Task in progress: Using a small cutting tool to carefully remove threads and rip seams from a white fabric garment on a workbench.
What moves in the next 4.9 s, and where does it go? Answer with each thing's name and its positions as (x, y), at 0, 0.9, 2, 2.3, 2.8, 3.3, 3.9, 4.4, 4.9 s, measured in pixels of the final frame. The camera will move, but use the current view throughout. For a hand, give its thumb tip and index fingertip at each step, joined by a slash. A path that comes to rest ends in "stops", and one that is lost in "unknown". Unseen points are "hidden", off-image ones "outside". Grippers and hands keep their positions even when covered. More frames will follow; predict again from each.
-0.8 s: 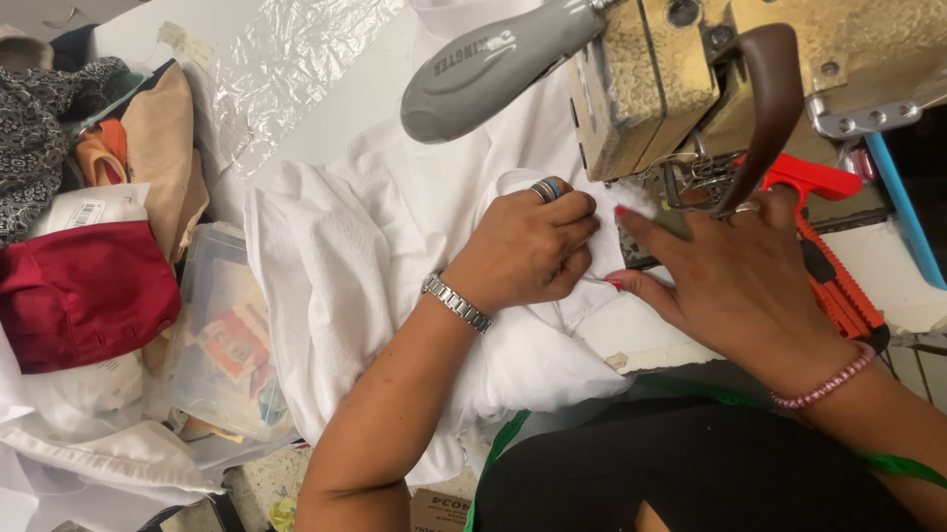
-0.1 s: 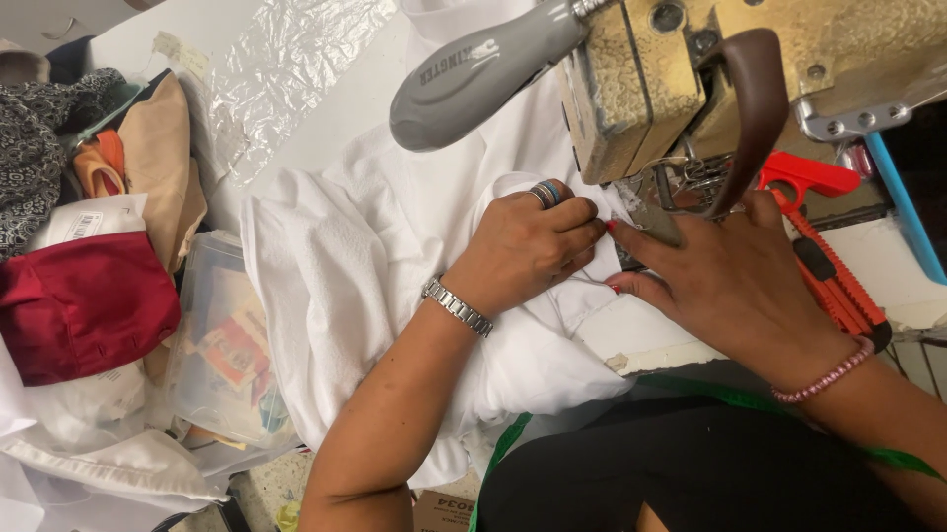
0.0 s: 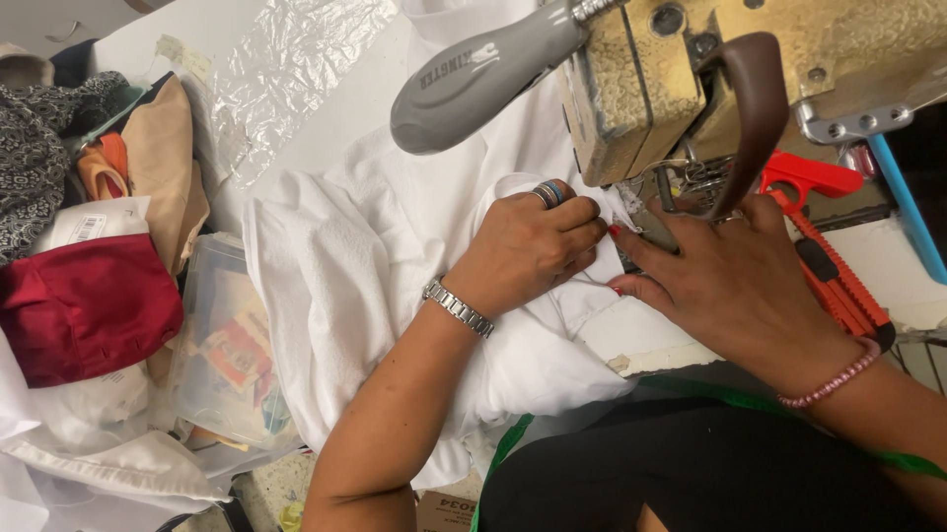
left hand: (598, 230)/(586, 232) (589, 243)/(587, 260) (622, 267)/(613, 234) (628, 268)/(614, 236) (623, 269)/(615, 242) (622, 267)/(613, 238) (627, 263)/(617, 230) (617, 243)/(607, 212) (616, 247)/(609, 223)
right hand: (617, 286)/(626, 230) (617, 289)/(634, 235) (647, 245)/(644, 209) (643, 230)/(634, 215) (651, 234)/(628, 218) (649, 246)/(631, 225) (651, 247)/(634, 220) (655, 218)/(617, 192) (656, 213)/(623, 196)

